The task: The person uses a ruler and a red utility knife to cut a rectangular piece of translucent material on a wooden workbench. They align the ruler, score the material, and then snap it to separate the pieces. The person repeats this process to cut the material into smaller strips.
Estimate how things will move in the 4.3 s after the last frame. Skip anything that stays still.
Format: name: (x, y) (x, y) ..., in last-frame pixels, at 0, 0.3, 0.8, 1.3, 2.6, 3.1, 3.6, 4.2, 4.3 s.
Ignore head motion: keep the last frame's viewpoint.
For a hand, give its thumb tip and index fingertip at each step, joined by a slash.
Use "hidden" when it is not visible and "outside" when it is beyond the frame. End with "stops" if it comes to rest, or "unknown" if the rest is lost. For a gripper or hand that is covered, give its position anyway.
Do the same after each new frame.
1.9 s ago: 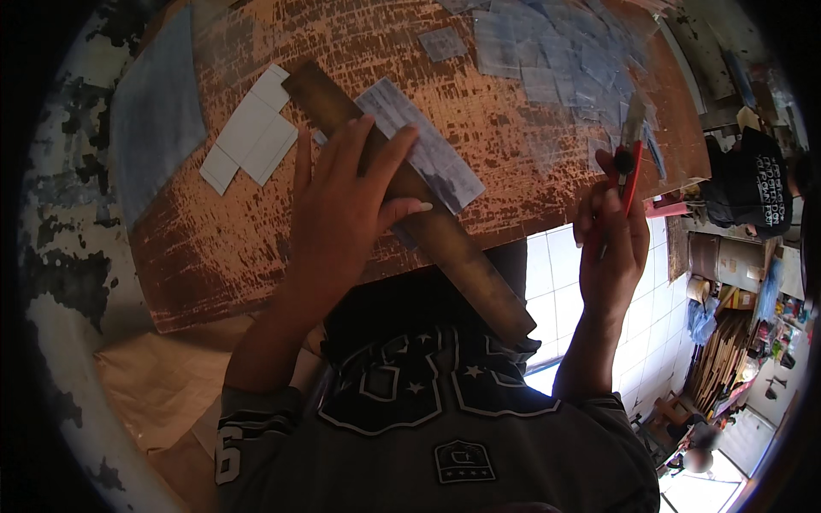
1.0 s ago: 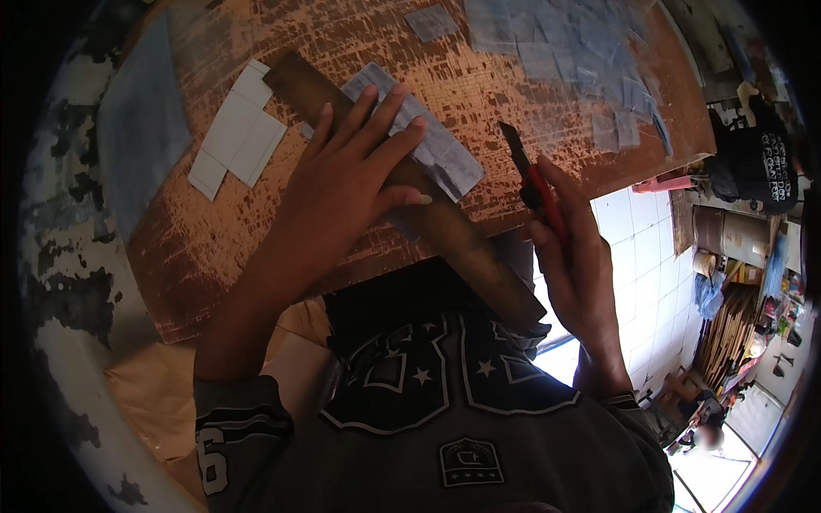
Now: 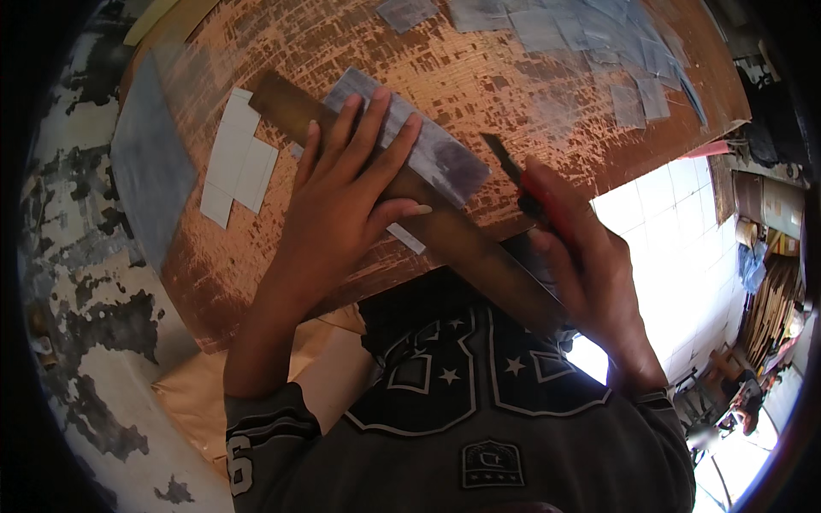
red utility knife: (532, 192) (499, 214) (531, 109) (497, 100) (495, 104) (494, 104) (493, 106) (480, 221) (480, 221)
right hand: (543, 234)/(532, 164) (517, 245)/(493, 180) (514, 164)/(529, 103) (478, 159)/(498, 90) (478, 157)/(498, 95) (475, 156)/(498, 93) (480, 154)/(497, 88) (509, 261)/(478, 199) (509, 261)/(478, 198)

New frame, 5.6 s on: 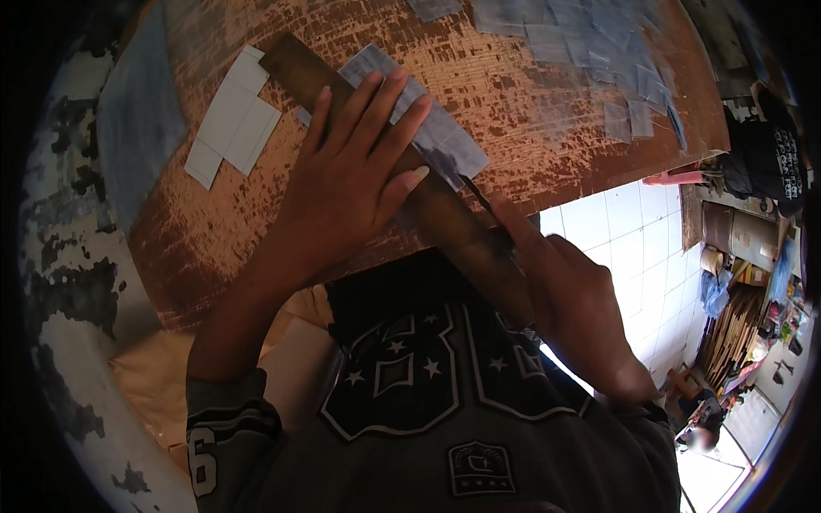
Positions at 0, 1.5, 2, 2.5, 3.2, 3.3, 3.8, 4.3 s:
red utility knife: (503, 224) (498, 215) (471, 208) (466, 216) (498, 251) (498, 244) (474, 214) (471, 212)
right hand: (518, 276)/(501, 202) (509, 267)/(499, 189) (483, 251)/(469, 178) (501, 259)/(468, 190) (528, 295)/(497, 224) (528, 294)/(502, 222) (486, 257)/(472, 189) (495, 258)/(468, 187)

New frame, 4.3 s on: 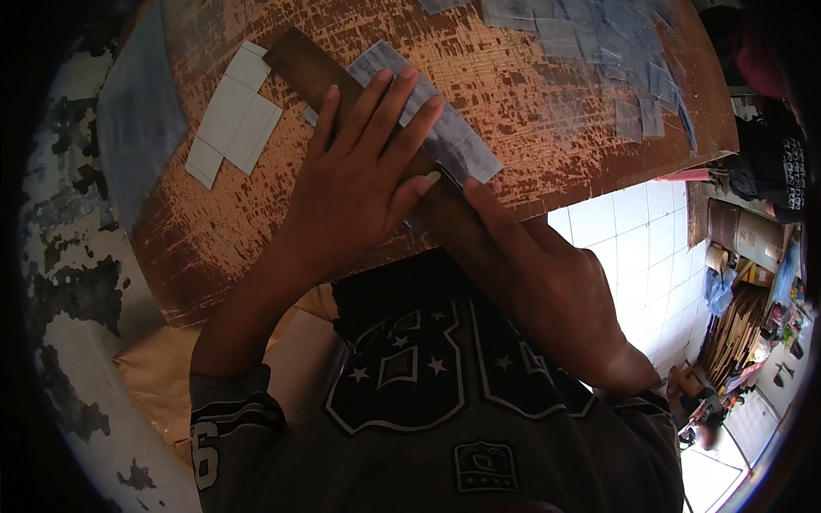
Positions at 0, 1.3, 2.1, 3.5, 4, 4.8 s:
red utility knife: (477, 210) (482, 211) (481, 229) (546, 9) stops
long brown metal ruler: (407, 173) (406, 175) (407, 175) (416, 183) (411, 175) outside
left hand: (429, 176)/(436, 104) (430, 177)/(437, 104) (428, 177)/(430, 104) (418, 170)/(426, 97) (409, 168)/(417, 92) (367, 201)/(359, 164)
right hand: (501, 257)/(475, 185) (495, 256)/(481, 184) (523, 276)/(490, 206) (551, 50)/(565, 9) (457, 283)/(498, 243) (607, 62)/(627, 14)

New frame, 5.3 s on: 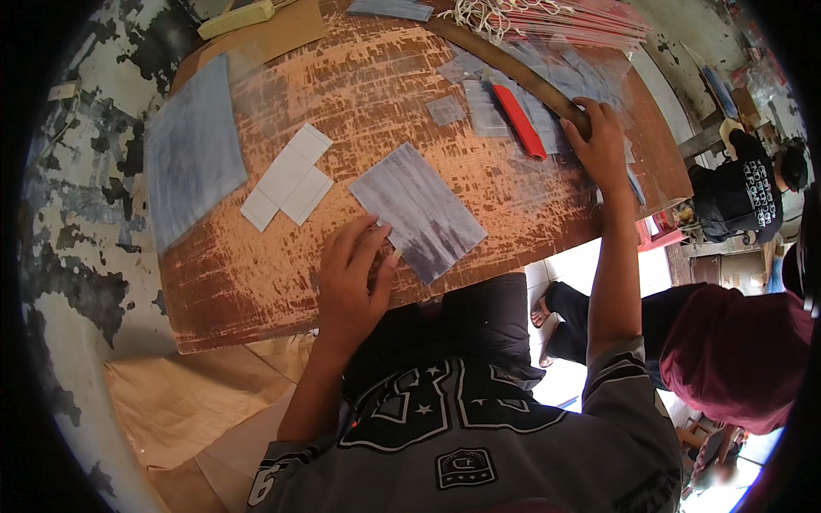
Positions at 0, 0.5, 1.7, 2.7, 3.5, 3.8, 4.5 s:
long brown metal ruler: (520, 72) (520, 70) (534, 80) stops
rectangular translucent plastic sheet: (417, 212) (417, 212) (416, 211) (418, 198) (400, 179) stops
left hand: (389, 258)/(385, 228) (393, 254)/(384, 224) (396, 237)/(381, 243) (393, 230)/(378, 236) (391, 230)/(374, 240) stops
right hand: (567, 122)/(577, 100) (566, 121)/(578, 109) (447, 204)/(463, 190) (446, 183)/(444, 178) (435, 187)/(428, 178) (429, 198)/(419, 181) (426, 204)/(415, 187)

